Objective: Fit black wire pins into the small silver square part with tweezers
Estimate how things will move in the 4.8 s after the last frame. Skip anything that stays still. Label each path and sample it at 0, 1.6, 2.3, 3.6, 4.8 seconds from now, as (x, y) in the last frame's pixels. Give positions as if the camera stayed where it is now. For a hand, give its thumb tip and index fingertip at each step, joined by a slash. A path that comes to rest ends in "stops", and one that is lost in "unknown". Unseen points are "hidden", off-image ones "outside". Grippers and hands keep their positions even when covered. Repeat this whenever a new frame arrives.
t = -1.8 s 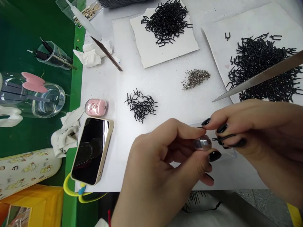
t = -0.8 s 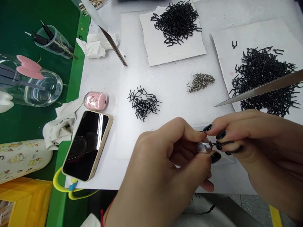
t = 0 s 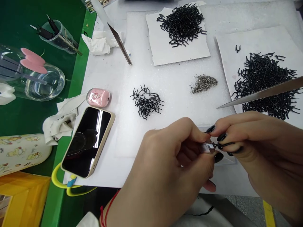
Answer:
small silver square part: (208, 148) (232, 166) hidden hidden hidden
black forked wire pin: (224, 146) hidden hidden (234, 165) (248, 163)
left hand: (209, 157)/(212, 151) (226, 166)/(232, 167) unknown

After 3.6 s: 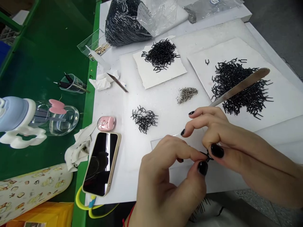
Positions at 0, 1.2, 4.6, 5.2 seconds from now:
black forked wire pin: (208, 156) (215, 153) hidden hidden
left hand: (197, 163)/(209, 165) (194, 160)/(209, 162) (185, 151)/(185, 145) (184, 150)/(184, 144)

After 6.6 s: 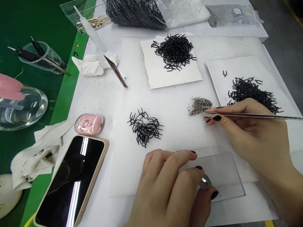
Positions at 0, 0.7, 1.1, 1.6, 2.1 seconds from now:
long steel tweezers: (253, 115) (275, 162) (274, 190) (271, 198) (263, 193)
right hand: (216, 117)/(215, 115) (257, 162)/(264, 162) (246, 197)/(263, 200) unknown

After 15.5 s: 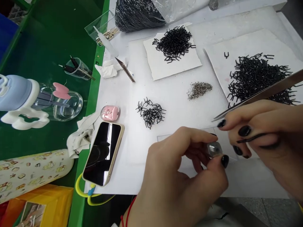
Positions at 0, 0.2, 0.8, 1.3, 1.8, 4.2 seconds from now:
small silver square part: (214, 149) (209, 143) (208, 141) (207, 141) (208, 141) (205, 147)
long steel tweezers: (260, 96) (260, 96) (255, 98) (254, 99) (253, 100) (238, 108)
black forked wire pin: (250, 139) (229, 138) (222, 135) (221, 134) (221, 134) (219, 143)
left hand: (217, 162)/(227, 147) (212, 155)/(221, 140) (211, 152)/(218, 140) (212, 152)/(218, 140) (213, 151)/(217, 140) (206, 153)/(209, 154)
right hand: (246, 139)/(235, 140) (232, 137)/(219, 139) (223, 137)/(209, 131) (220, 132)/(205, 126) (226, 138)/(211, 126) (218, 142)/(208, 149)

